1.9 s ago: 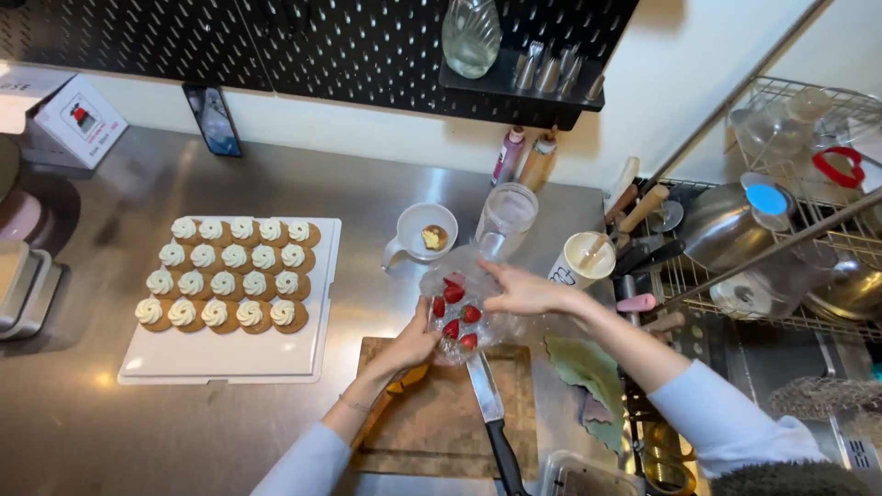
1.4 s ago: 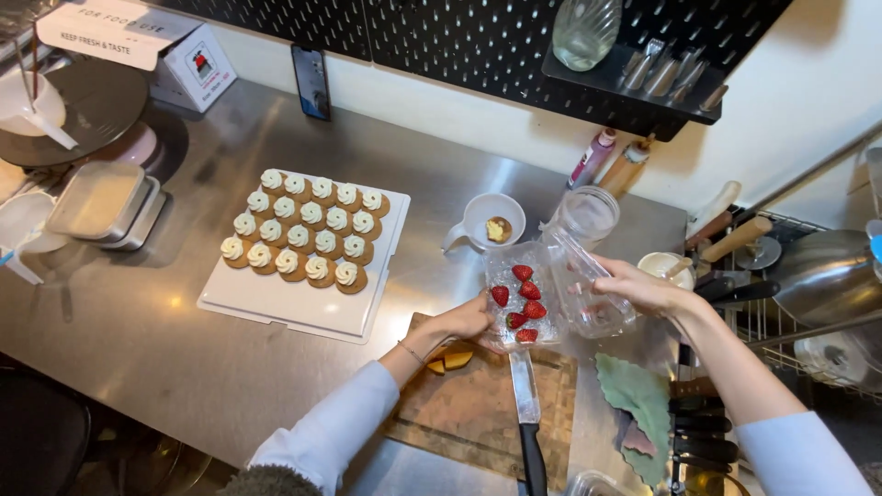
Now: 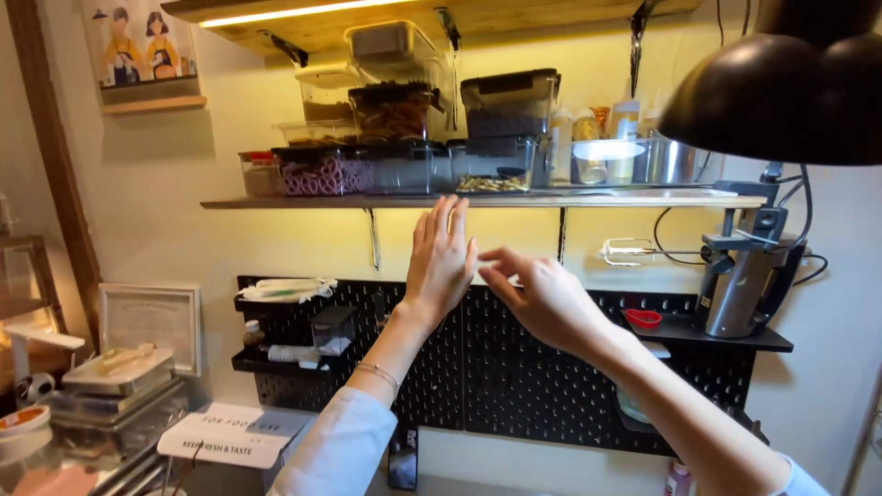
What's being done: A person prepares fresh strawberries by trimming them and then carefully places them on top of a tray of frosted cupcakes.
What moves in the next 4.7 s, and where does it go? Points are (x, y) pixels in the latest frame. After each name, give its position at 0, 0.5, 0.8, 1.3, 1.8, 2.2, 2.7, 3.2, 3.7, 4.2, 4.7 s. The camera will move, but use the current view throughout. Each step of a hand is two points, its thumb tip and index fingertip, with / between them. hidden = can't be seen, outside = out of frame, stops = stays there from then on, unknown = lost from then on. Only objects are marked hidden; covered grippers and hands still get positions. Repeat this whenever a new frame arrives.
metal tin with red cookie packet: (393, 50) (393, 50) (393, 50) (405, 41) (354, 29) (341, 249) (450, 442) outside outside outside outside
translucent gray-rimmed tin lid: (390, 28) (390, 28) (390, 28) (398, 24) (334, 7) (330, 243) (446, 437) outside outside outside hidden
left hand: (472, 243)/(467, 200) (468, 238)/(449, 191) (462, 237)/(443, 194) (449, 222)/(438, 191) (445, 222)/(434, 194) (436, 253)/(423, 220) (424, 263)/(398, 227) outside outside outside outside
right hand: (482, 277)/(478, 260) (460, 221)/(476, 185) (450, 217)/(468, 187) (420, 30)/(452, 24) (408, 15)/(414, 7) (398, 334)/(403, 328) outside outside outside outside outside

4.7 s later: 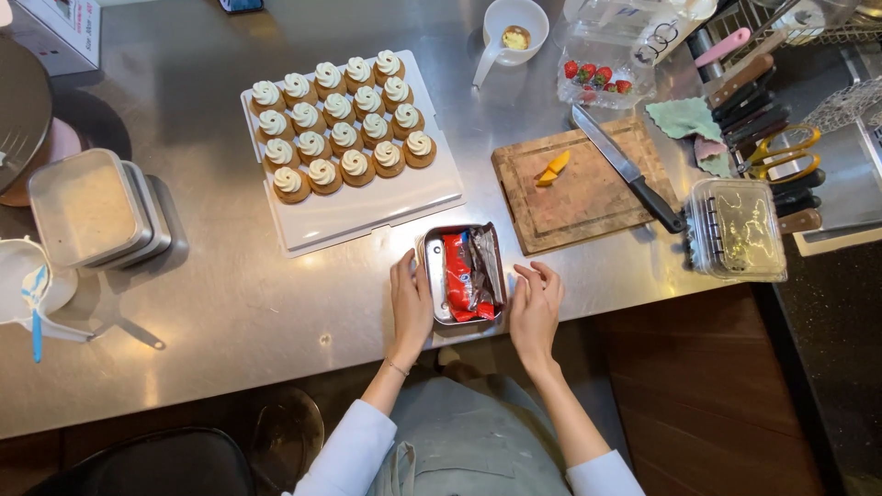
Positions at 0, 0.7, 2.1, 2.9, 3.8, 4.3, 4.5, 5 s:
black-handled knife: (626, 169) (626, 169) (560, 201) (549, 219) (596, 151) (607, 168) stops
black chair: (165, 466) (165, 466) (165, 466) (165, 466) (165, 466) (165, 466) (165, 466) outside
left hand: (421, 270)/(414, 252) (442, 283)/(442, 280) (539, 228)/(529, 215) (539, 226)/(532, 217) (669, 192)/(638, 157) (583, 342)/(550, 278) (311, 481)/(300, 452) outside
right hand: (520, 282)/(516, 269) (458, 303)/(456, 286) (593, 234)/(598, 242) (583, 247)/(593, 253) (639, 168)/(624, 161) (590, 228)/(552, 214) (529, 275)/(492, 264) (373, 330)/(359, 321)

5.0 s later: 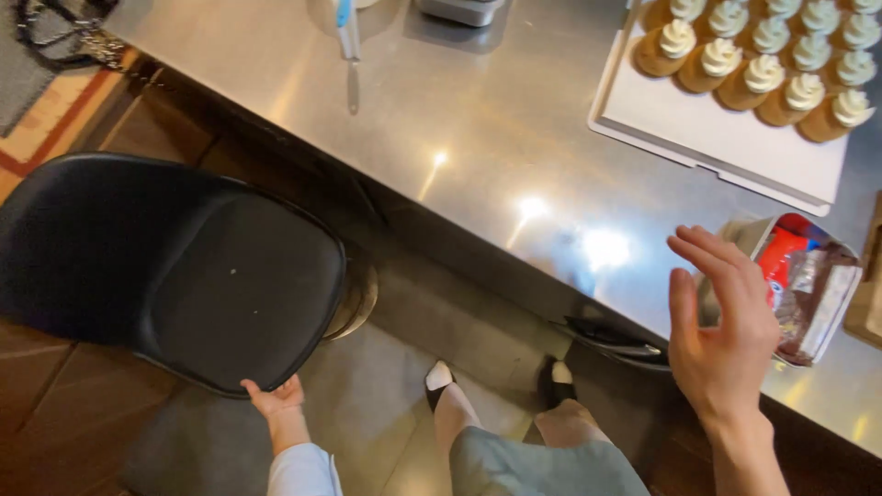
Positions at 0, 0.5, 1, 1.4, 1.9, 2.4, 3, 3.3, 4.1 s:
metal tin with red cookie packet: (788, 287) (705, 296) (595, 255) (427, 145) (422, 115) stops
brown sandwich cookie half: outside outside outside outside outside outside outside (873, 292) (881, 123)
black chair: (186, 273) (296, 329) (411, 387) hidden hidden hidden hidden hidden hidden
white tray of frosted cupcakes: (737, 90) (737, 90) (737, 90) (737, 90) (715, 79) (709, 123) (657, 190) stops
right hand: (684, 265)/(674, 244) (760, 321)/(768, 301) (640, 276)/(641, 241) (485, 180)/(480, 164) (779, 202)/(795, 191) (754, 241)/(776, 222) outside (857, 284)/(874, 310) (869, 142)/outside

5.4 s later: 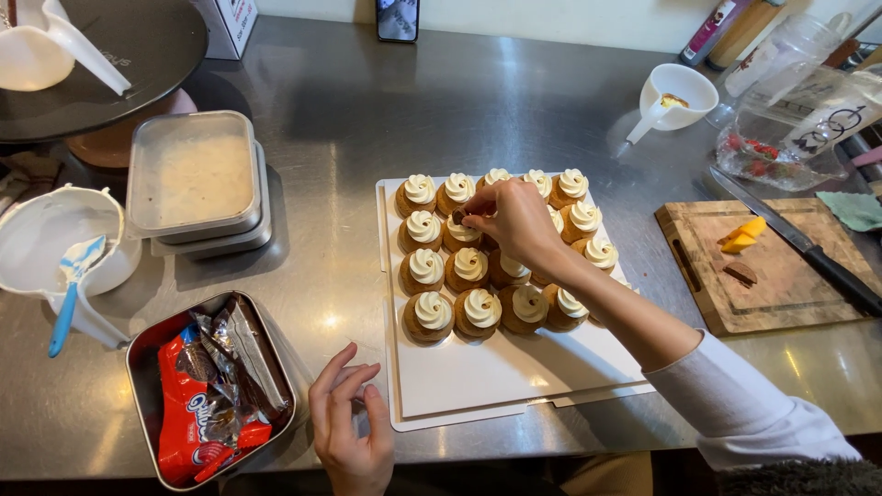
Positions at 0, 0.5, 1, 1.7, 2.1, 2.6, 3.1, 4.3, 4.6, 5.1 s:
brown sandwich cookie half: (462, 219) (442, 204) stops
brown sandwich cookie half: (740, 274) (731, 272) (723, 270) (681, 221) (578, 282) (564, 286) (542, 268) stops
left hand: (368, 385)/(373, 366) (323, 411)/(305, 348) (305, 361)/(262, 321) (538, 287)/(533, 263) (569, 291)/(562, 285) (555, 297)/(554, 296) (636, 277)/(617, 273) unknown
right hand: (465, 221)/(463, 210) (679, 164)/(677, 159) (718, 267)/(717, 258) (690, 234)/(688, 212) (580, 288)/(574, 271) (575, 293)/(570, 278) (703, 270)/(693, 240) outside (274, 429)/(280, 297) outside

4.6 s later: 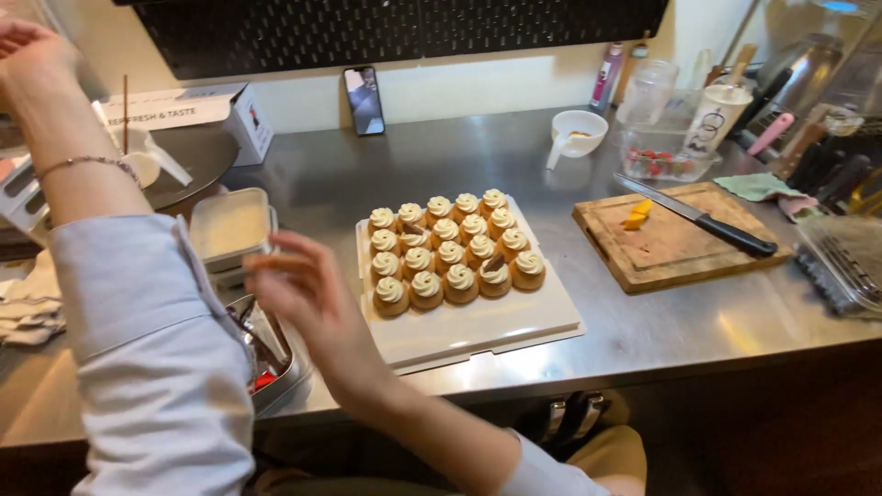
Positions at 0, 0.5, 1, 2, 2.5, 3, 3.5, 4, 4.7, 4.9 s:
white tray of frosted cupcakes: (466, 280) (466, 280) (466, 280) (447, 240) stops
right hand: (265, 287)/(272, 241) (47, 327)/(43, 333) (433, 403)/(415, 392) (550, 314)/(563, 287) (583, 327)/(572, 295) (650, 287)/(649, 291) (723, 226)/(726, 212) (659, 195)/(663, 184) (656, 205)/(650, 189) (652, 196)/(662, 180)

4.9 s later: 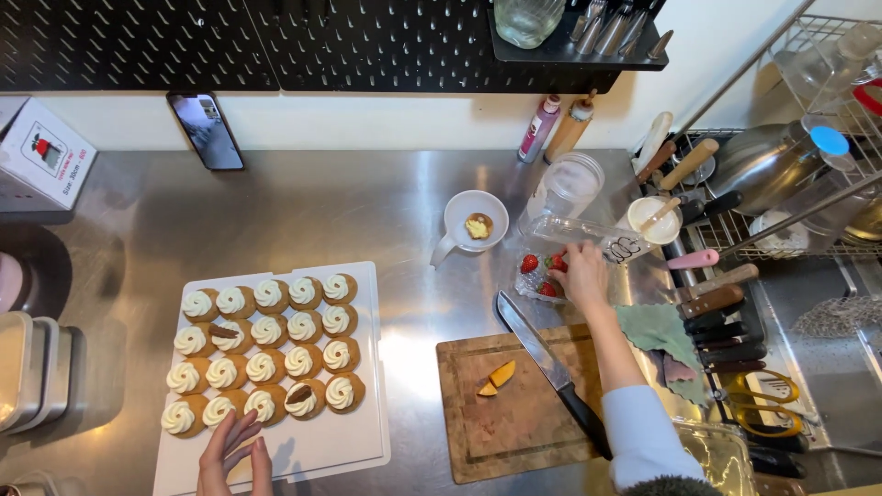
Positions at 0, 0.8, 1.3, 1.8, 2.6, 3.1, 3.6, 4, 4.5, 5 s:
whole red strawberry: (557, 262) (224, 435) (72, 434) outside outside outside (51, 424) (163, 437) (281, 423) (296, 420)
white measuring cup with handle: hidden outside outside outside outside outside (247, 351) (411, 313) (420, 296) (420, 296)
thin brown-handled brush: hidden outside outside outside outside outside outside outside (475, 288) (492, 303)
metal spoon: hidden hidden outside outside outside outside outside outside outside (455, 308)
left hand: (260, 440)/(227, 408) (213, 462)/(178, 443) (11, 480)/outside outside outside unknown
right hand: (549, 272)/(564, 255) (245, 444)/(240, 395) (125, 418)/(106, 434) outside outside/(16, 257) outside (363, 391)/(370, 404) (418, 347)/(422, 356) (488, 289)/(498, 279) (483, 304)/(484, 304)

